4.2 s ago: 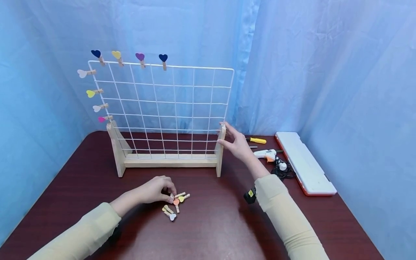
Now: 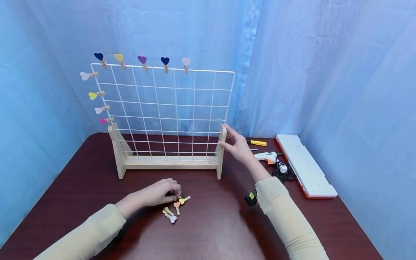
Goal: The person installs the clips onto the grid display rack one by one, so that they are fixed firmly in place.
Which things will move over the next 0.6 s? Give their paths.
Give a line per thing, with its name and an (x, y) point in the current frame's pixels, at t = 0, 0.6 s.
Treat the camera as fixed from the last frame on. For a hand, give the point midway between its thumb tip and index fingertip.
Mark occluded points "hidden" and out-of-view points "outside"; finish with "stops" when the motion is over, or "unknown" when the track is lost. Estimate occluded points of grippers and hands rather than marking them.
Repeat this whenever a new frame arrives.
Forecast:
left hand: (181, 198) (185, 157)

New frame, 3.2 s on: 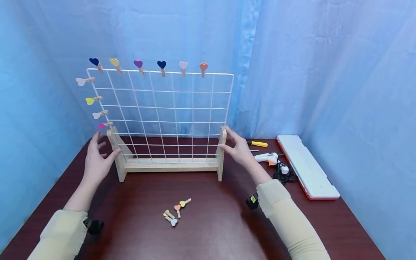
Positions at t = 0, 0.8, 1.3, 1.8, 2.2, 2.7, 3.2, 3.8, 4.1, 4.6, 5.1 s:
yellow heart clip: (185, 203) (185, 203) (185, 203) (183, 202) (186, 201) (207, 149) (232, 67) (224, 69) stops

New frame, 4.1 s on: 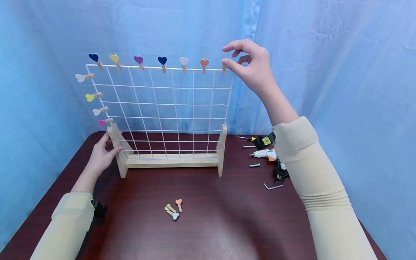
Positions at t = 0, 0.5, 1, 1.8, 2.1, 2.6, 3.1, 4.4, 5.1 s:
orange heart clip: (179, 204) (179, 204) (179, 204) (188, 198) (199, 172) (234, 114) (238, 86) stops
right hand: (227, 59) (200, 134) (180, 194) (189, 193) (203, 169) (241, 113) (246, 87) (199, 149) (175, 209)

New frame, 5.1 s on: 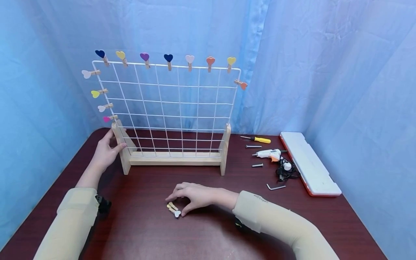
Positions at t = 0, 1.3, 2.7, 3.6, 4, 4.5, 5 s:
yellow heart clip: (172, 206) (187, 191) (243, 102) (237, 102) stops
right hand: (177, 207) (187, 187) (250, 103) (230, 118) (193, 173) (176, 208) (181, 213)

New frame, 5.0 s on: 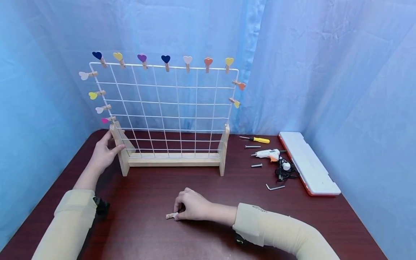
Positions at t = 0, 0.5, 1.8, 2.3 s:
white heart clip: (172, 216) (189, 195) (235, 115) (233, 115)
right hand: (180, 215) (195, 193) (241, 117) (238, 116)

